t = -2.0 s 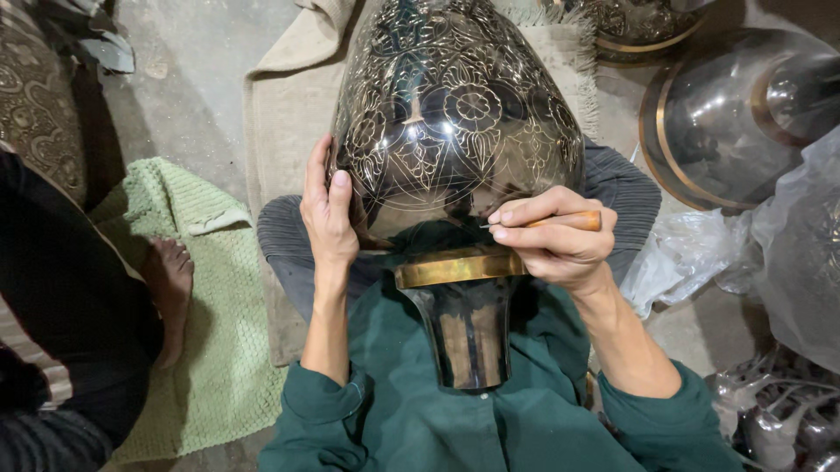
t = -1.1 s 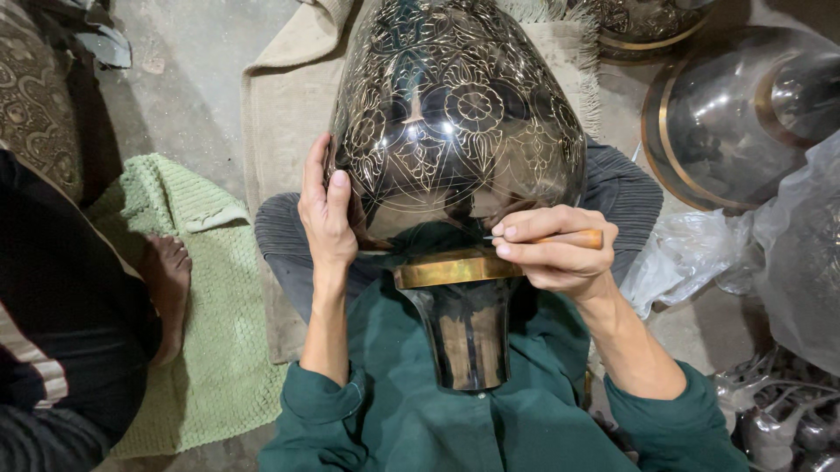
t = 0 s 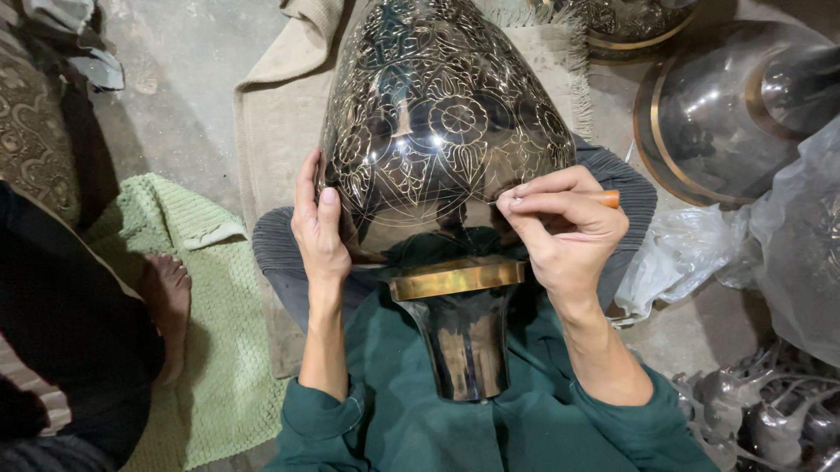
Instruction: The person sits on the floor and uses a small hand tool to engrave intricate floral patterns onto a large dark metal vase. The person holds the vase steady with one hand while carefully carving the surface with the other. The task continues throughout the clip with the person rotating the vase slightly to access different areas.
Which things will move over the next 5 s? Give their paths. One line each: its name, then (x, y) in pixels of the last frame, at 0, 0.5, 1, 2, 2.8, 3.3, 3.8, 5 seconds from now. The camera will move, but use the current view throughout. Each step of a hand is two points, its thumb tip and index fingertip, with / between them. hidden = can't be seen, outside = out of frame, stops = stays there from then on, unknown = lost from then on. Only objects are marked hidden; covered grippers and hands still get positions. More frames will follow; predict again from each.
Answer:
orange-handled engraving tool: (570, 199) (567, 200) (568, 206) (563, 216) (562, 225) (552, 242) (552, 243) (540, 265)
right hand: (503, 201)/(513, 201) (498, 203)/(509, 205) (500, 202)/(510, 207) (499, 206)/(512, 216) (503, 211)/(514, 225) (494, 227)/(504, 242) (495, 226)/(506, 243) (488, 249)/(496, 266)

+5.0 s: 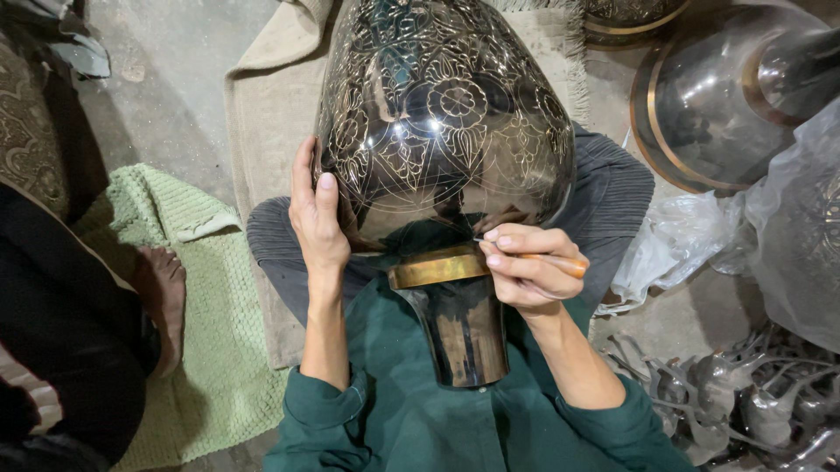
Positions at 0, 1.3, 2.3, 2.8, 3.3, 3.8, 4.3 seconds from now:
orange-handled engraving tool: (538, 257) (539, 196) (541, 192) (542, 198) (542, 198) (541, 202) (540, 213)
right hand: (486, 241)/(494, 258) (477, 186)/(485, 191) (479, 194)/(488, 204) (481, 202)/(492, 211) (482, 202)/(490, 212) (482, 207)/(490, 218) (486, 215)/(491, 228)

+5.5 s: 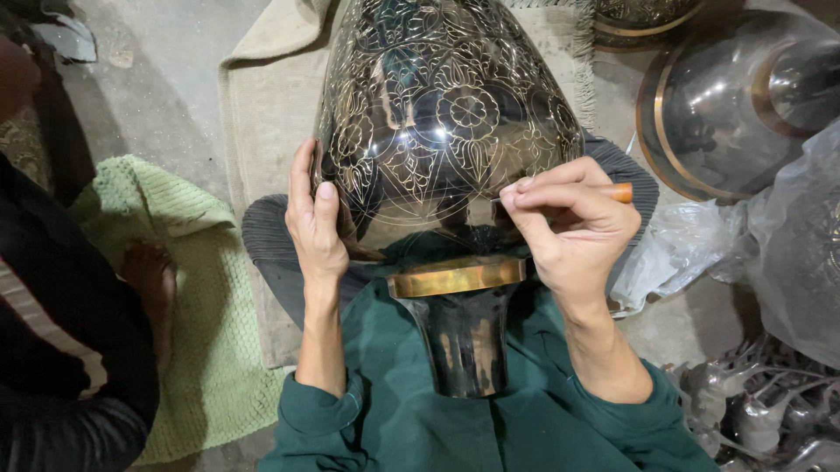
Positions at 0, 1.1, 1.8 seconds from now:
orange-handled engraving tool: (575, 194) (573, 215) (568, 226)
right hand: (509, 194)/(518, 195) (506, 205)/(520, 218) (505, 214)/(516, 230)

